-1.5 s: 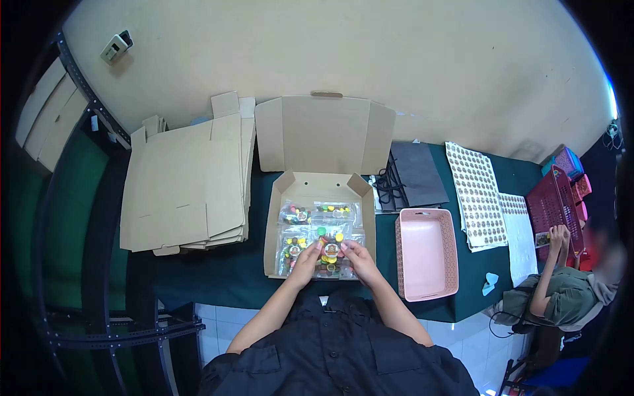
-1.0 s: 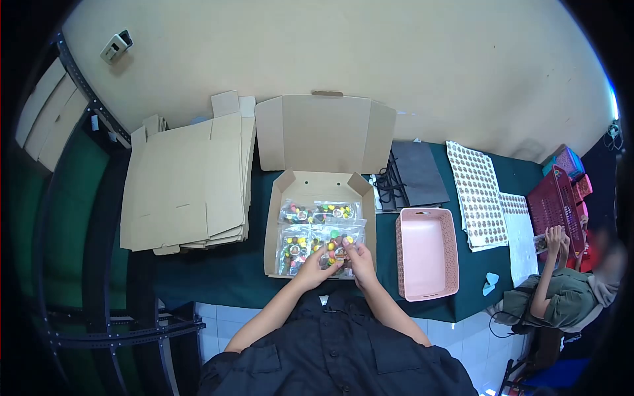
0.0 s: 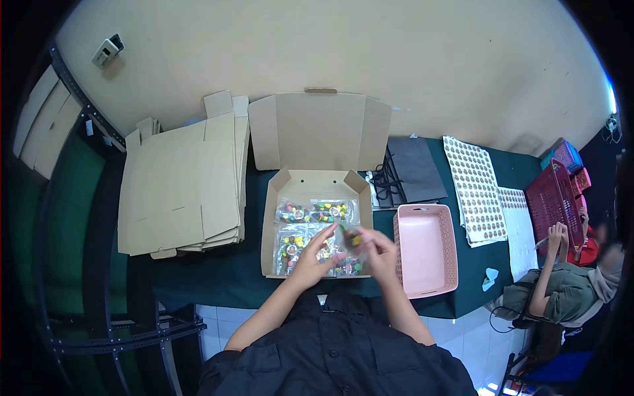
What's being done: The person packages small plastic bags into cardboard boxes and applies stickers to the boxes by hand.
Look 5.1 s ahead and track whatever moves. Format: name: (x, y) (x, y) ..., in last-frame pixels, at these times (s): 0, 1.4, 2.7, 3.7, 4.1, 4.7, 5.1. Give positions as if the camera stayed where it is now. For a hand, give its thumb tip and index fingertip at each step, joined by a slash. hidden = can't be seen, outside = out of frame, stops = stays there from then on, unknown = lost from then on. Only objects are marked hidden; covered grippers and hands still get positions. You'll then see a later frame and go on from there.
clear bag of colorful candies: (351, 240) (329, 266) (318, 252) stops
clear bag of colorful candies: hidden hidden hidden hidden (434, 265) (421, 262) (432, 259)
left hand: (341, 252)/(335, 227) (317, 235)/(325, 234) (322, 267)/(325, 255) (302, 225)/(303, 211) (308, 227)/(302, 211) (298, 256)/(294, 239) (310, 259)/(311, 242)
right hand: (363, 239)/(358, 231) (345, 265)/(325, 255) (340, 265)/(344, 253) (325, 227)/(325, 214) (325, 225)/(328, 207) (421, 272)/(435, 261) (423, 265)/(442, 262)

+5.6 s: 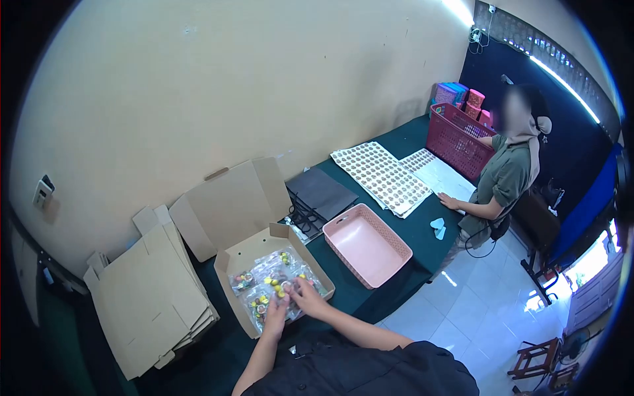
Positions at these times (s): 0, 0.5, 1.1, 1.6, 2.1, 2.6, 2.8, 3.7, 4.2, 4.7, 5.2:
clear bag of colorful candies: (280, 287) (255, 309) (251, 317) (246, 318) (248, 316) (251, 311) (249, 309) (241, 308) (251, 316) (233, 297) (237, 310)
left hand: (284, 297)/(284, 290) (254, 309)/(260, 303) (249, 316)/(256, 312) (245, 317)/(249, 311) (259, 322)/(254, 311) (265, 324)/(255, 307) (262, 323)/(253, 308) (250, 314)/(244, 302) (244, 310)/(241, 306) (230, 306)/(222, 290) (239, 310)/(241, 303)
right hand: (286, 290)/(291, 282) (261, 308)/(262, 307) (263, 315)/(258, 317) (259, 313)/(252, 316) (254, 310)/(250, 308) (252, 314)/(255, 308) (251, 308)/(252, 303) (249, 305)/(244, 302) (253, 305)/(252, 301) (251, 293)/(245, 290) (244, 308)/(243, 303)

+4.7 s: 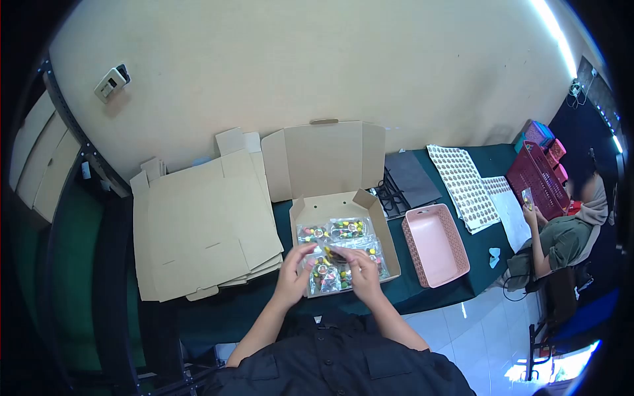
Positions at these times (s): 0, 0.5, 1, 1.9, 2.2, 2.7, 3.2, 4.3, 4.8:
clear bag of colorful candies: (335, 256) (331, 270) (329, 282) (336, 269) (328, 265) (334, 269) (333, 276) (337, 278) (328, 289)
left hand: (317, 262)/(313, 243) (328, 269)/(329, 262) (320, 276)/(328, 271) (305, 258)/(307, 244) (338, 275)/(325, 246) (328, 269)/(331, 260) (316, 266)/(318, 246) (342, 289)/(335, 265) (323, 268)/(323, 269)
right hand: (349, 257)/(339, 251) (330, 268)/(329, 262) (343, 267)/(332, 265) (354, 258)/(337, 252) (334, 268)/(328, 249) (338, 260)/(339, 256) (353, 249)/(343, 249) (344, 260)/(339, 258) (345, 266)/(333, 267)

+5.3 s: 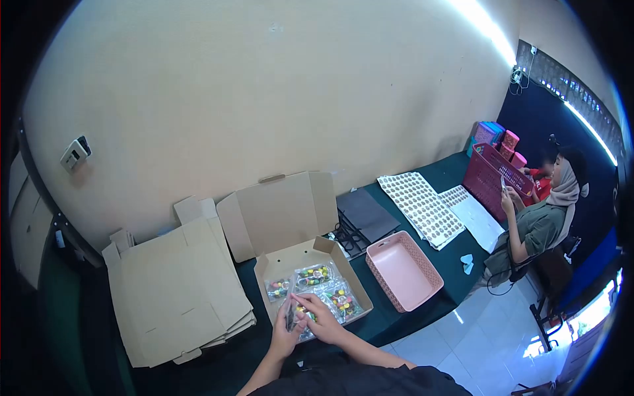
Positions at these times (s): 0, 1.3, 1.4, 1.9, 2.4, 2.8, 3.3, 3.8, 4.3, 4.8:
clear bag of colorful candies: (291, 312) (301, 315) (291, 314) (280, 315) (276, 316) (279, 319) (279, 322) (304, 309) (303, 330) (305, 330)
left hand: (305, 321)/(293, 300) (296, 325)/(292, 310) (285, 319)/(276, 308) (280, 312)/(270, 300) (272, 313)/(264, 302) (275, 315)/(271, 307) (276, 315)/(272, 308) (284, 318)/(281, 305) (298, 320)/(298, 317) (290, 313)/(295, 316)
right hand: (299, 316)/(294, 300) (321, 303)/(315, 306) (312, 310)/(308, 311) (299, 330)/(293, 326) (295, 329)/(289, 326) (298, 327)/(291, 326) (298, 331)/(291, 326) (333, 297)/(326, 299) (311, 323)/(312, 318) (324, 316)/(327, 315)

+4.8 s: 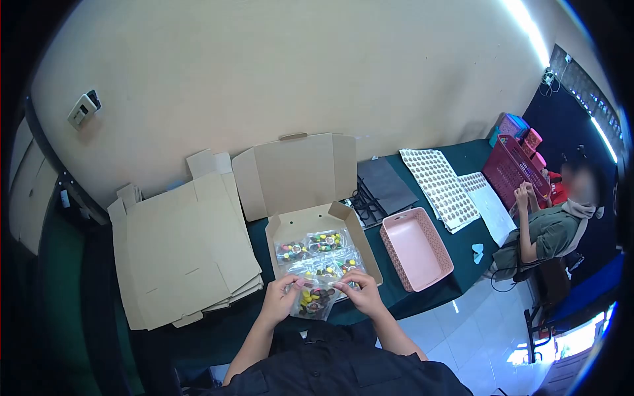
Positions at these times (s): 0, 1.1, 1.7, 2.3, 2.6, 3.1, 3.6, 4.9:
clear bag of colorful candies: (315, 300) (318, 277) (317, 284) (298, 287) (298, 288) (301, 288) (302, 286) (308, 294)
left hand: (302, 281)/(306, 284) (295, 282)/(296, 274) (311, 297)/(301, 280) (296, 286)/(301, 282) (298, 287)/(297, 282) (301, 287)/(299, 277) (294, 284)/(289, 276) (312, 287)/(315, 285)
right hand: (337, 287)/(340, 286) (348, 271)/(346, 270) (339, 281)/(343, 278) (316, 296)/(311, 290) (311, 301)/(306, 295) (315, 296)/(309, 289) (320, 290)/(313, 287) (317, 297)/(310, 294)

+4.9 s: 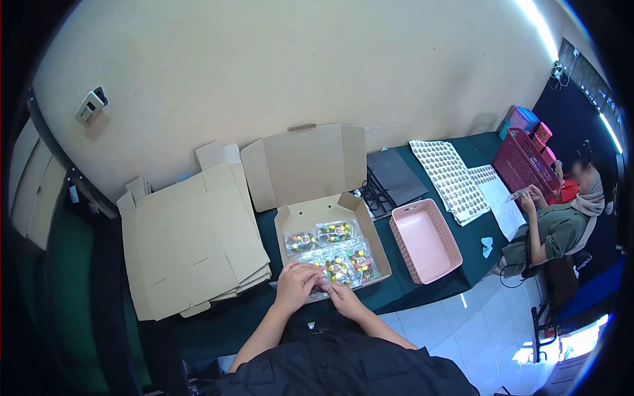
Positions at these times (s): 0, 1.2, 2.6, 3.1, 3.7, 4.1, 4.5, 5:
clear bag of colorful candies: (315, 284) (340, 269) (334, 263) (312, 235) (305, 239) stops
clear bag of colorful candies: hidden hidden (422, 252) (422, 252) (422, 252) (423, 249) (422, 217) (359, 258)
left hand: (320, 277)/(323, 275) (320, 274)/(317, 259) (322, 284)/(323, 270) (310, 258)/(284, 238) (333, 288)/(327, 274) (337, 288)/(330, 280) (354, 270)/(347, 257) (356, 259)/(351, 253)
right hand: (325, 288)/(318, 284) (354, 266)/(349, 256) (362, 252)/(357, 246) (335, 236)/(335, 235) (360, 229)/(369, 225) (423, 251)/(435, 245) (421, 222)/(420, 218) (361, 260)/(353, 256)

